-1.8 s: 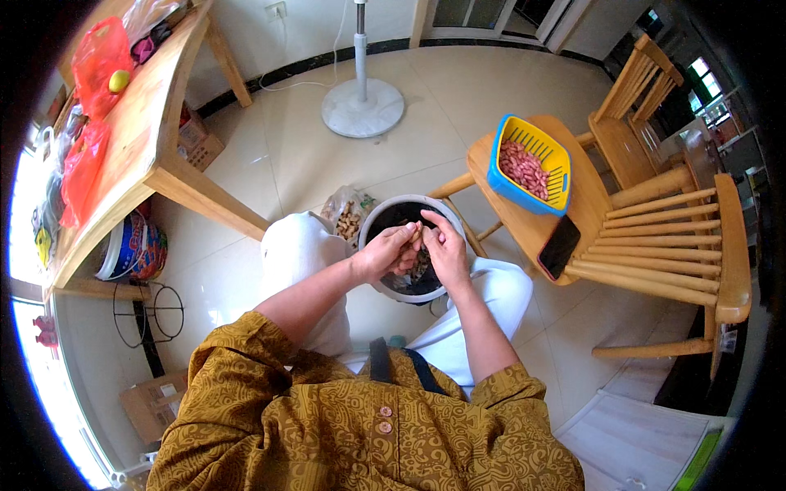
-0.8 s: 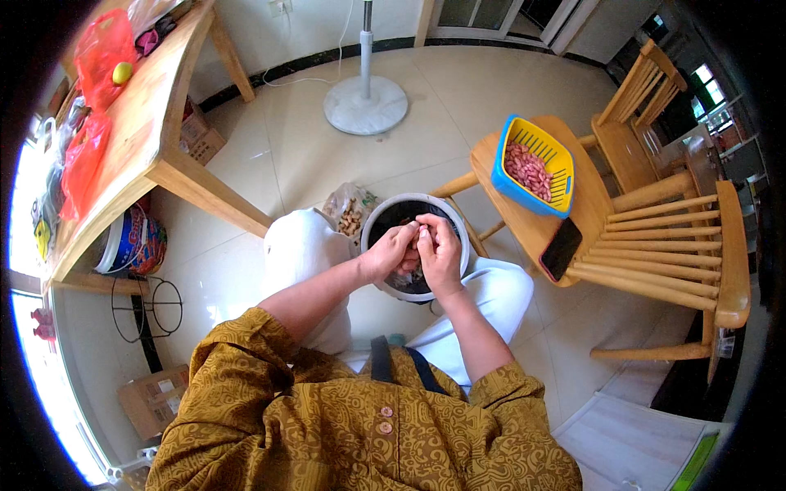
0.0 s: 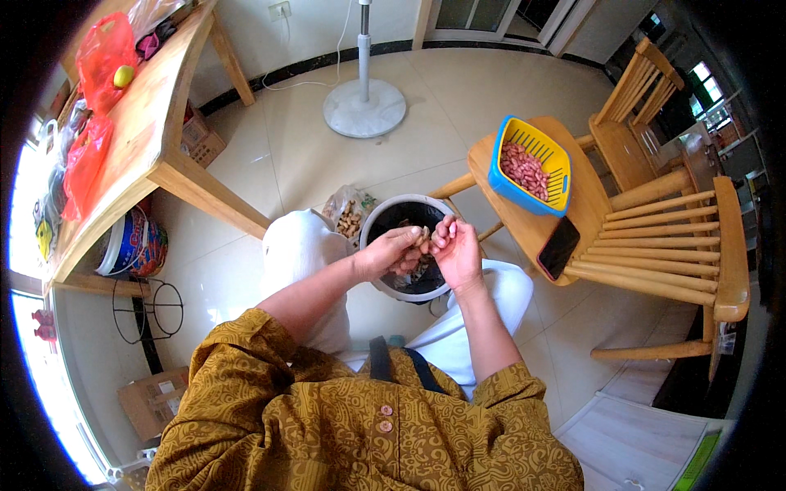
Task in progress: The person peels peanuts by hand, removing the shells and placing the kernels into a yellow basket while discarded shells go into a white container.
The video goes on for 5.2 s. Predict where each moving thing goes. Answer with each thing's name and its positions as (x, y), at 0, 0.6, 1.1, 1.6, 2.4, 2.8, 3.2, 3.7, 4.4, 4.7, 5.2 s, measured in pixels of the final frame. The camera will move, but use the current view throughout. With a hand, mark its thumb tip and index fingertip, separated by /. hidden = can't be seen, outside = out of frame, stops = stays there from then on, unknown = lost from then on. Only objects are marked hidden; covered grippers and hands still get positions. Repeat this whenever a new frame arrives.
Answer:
peanut pod: (424, 236) (419, 225) (403, 241) (403, 241) (416, 237) (414, 237) (413, 235) (412, 237) (411, 238) (418, 231) (418, 234)
handful of pink peanut kernels: (450, 231) hidden hidden hidden hidden hidden hidden hidden (426, 229) (423, 231) (442, 227)
left hand: (417, 226)/(420, 249) (414, 230)/(415, 235) (396, 239)/(394, 257) (396, 242)/(397, 257) (409, 238)/(411, 247) (411, 239)/(411, 242) (407, 240)/(409, 243) (407, 240)/(408, 244) (411, 235)/(405, 225) (419, 235)/(416, 228) (417, 242)/(411, 232)
right hand: (456, 217)/(446, 222) (420, 239)/(422, 235) (406, 250)/(417, 247) (410, 245)/(414, 248) (418, 236)/(412, 249) (426, 231)/(417, 256) (419, 234)/(420, 247) (415, 238)/(418, 246) (437, 222)/(422, 237) (431, 226)/(417, 236) (422, 232)/(421, 237)

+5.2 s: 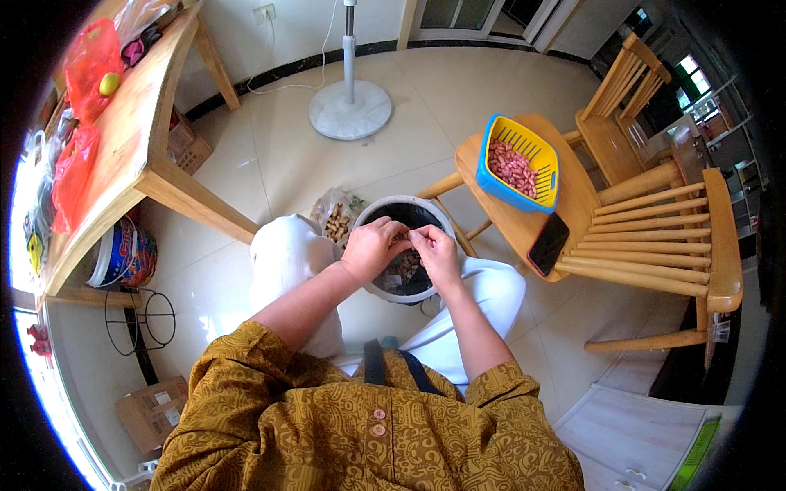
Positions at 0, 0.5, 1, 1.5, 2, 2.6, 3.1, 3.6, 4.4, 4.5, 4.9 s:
handful of pink peanut kernels: (432, 227) (452, 223) (543, 180) hidden hidden hidden hidden hidden hidden hidden hidden
peanut pod: hidden hidden hidden (406, 222) (408, 228) (408, 233) (412, 238) (415, 226) (418, 233) stops
left hand: (407, 243)/(401, 232) (402, 230)/(399, 220) (391, 221)/(400, 222) (401, 218)/(413, 224) (406, 228)/(408, 234) (407, 237)/(406, 239) (418, 242)/(415, 245) (407, 224)/(420, 228) (411, 236)/(414, 244) (411, 236)/(414, 244) (418, 240)/(414, 255)
right hand: (412, 233)/(411, 238) (473, 207)/(460, 205) (581, 154)/(563, 144) (419, 226)/(415, 216) (413, 231)/(412, 217) (412, 235)/(407, 231) (411, 239)/(411, 243) (414, 229)/(409, 225) (414, 233)/(411, 233) (413, 233)/(411, 233) (412, 237)/(415, 239)

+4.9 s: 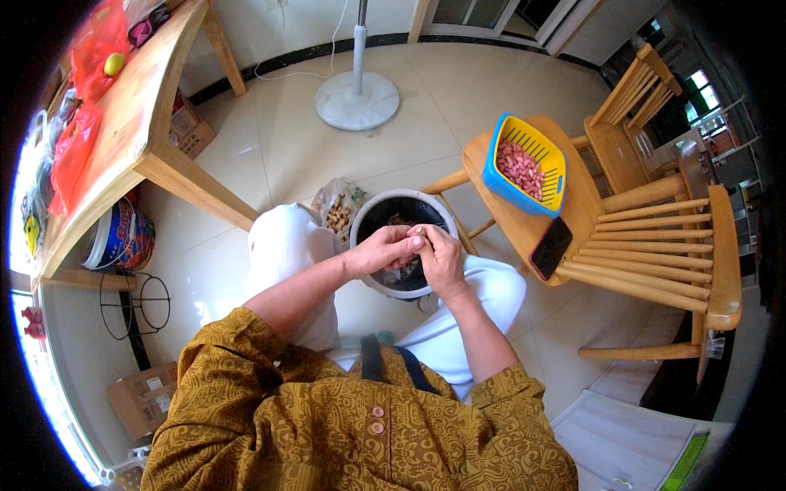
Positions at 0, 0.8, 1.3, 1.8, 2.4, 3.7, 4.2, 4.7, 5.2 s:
left hand: (422, 237)/(416, 252) (411, 227)/(408, 251) (411, 217)/(411, 246) (410, 216)/(410, 243) (418, 228)/(427, 239) (411, 220)/(411, 237) (412, 227)/(410, 239) (417, 232)/(415, 251) (416, 240)/(409, 259)
right hand: (416, 234)/(418, 235) (416, 233)/(412, 240) (431, 222)/(419, 223) (421, 228)/(418, 222) (425, 226)/(412, 226) (413, 233)/(419, 236) (426, 221)/(412, 240) (419, 225)/(417, 232) (419, 228)/(415, 229)

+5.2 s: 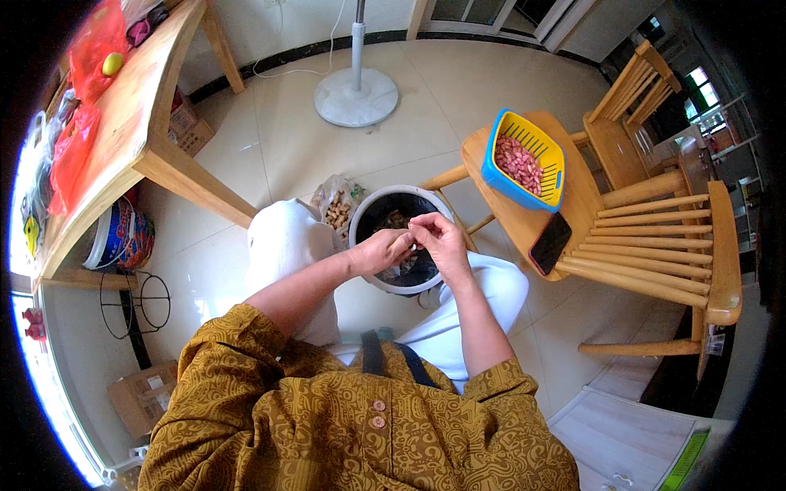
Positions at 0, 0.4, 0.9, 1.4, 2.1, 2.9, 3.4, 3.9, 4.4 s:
left hand: (416, 235)/(409, 254) (414, 241)/(407, 254) (409, 210)/(410, 229) (411, 215)/(413, 236) (408, 209)/(404, 233) (410, 212)/(408, 235) (410, 222)/(406, 226) (402, 217)/(408, 208) (401, 206)/(409, 217)
right hand: (418, 223)/(414, 224) (428, 217)/(417, 223) (426, 221)/(425, 215) (417, 222)/(411, 221) (421, 221)/(423, 205) (427, 217)/(422, 217) (595, 159)/(568, 138) (445, 216)/(447, 205) (430, 220)/(428, 208)

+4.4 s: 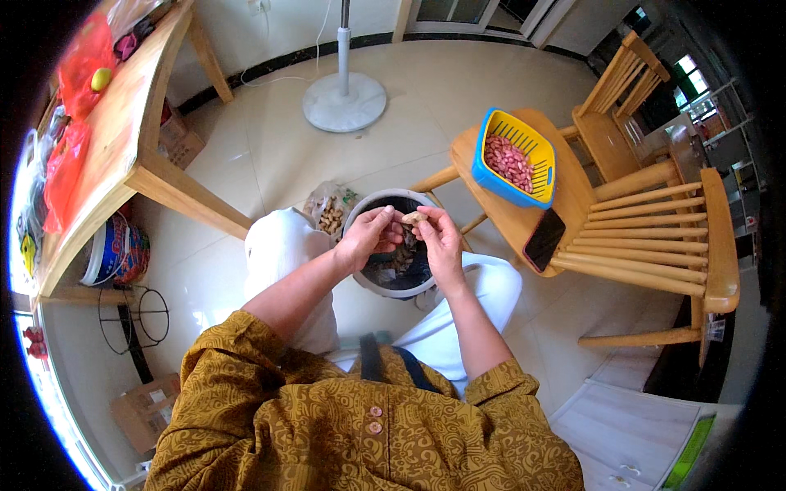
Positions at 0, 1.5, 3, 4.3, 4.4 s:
peanut pod: (413, 217) hidden (404, 232) (403, 232) (399, 240)
left hand: (391, 210)/(400, 221) (411, 235)/(416, 223) (402, 224)/(401, 225) (396, 223)/(401, 238) (395, 229)/(400, 248)
right hand: (421, 222)/(419, 211) (404, 233)/(395, 231) (404, 230)/(405, 230) (402, 242)/(405, 235) (397, 250)/(400, 243)

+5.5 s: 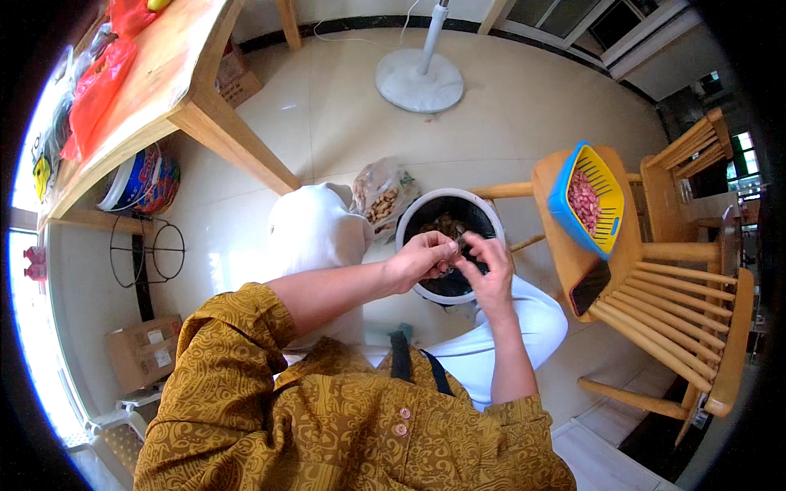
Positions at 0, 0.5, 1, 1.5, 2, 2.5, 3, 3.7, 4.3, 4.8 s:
peanut pod: (457, 247) (465, 250) (472, 244) (486, 241) (469, 234) (481, 238) (482, 235) (486, 238) (480, 234) (478, 242)
left hand: (456, 242)/(454, 251) (463, 244)/(459, 260) (467, 237)/(460, 262) (480, 240)/(483, 254) (472, 235)/(470, 254) (480, 236)/(481, 249) (484, 235)/(480, 261) (484, 236)/(489, 253) (479, 237)/(473, 246) (478, 236)/(471, 257)
right hand: (463, 259)/(473, 235) (459, 259)/(464, 260) (472, 251)/(468, 258) (492, 240)/(474, 245) (481, 241)/(473, 234) (488, 240)/(477, 233) (484, 245)/(473, 235) (493, 243)/(484, 238) (489, 246)/(487, 237) (484, 247)/(479, 241)

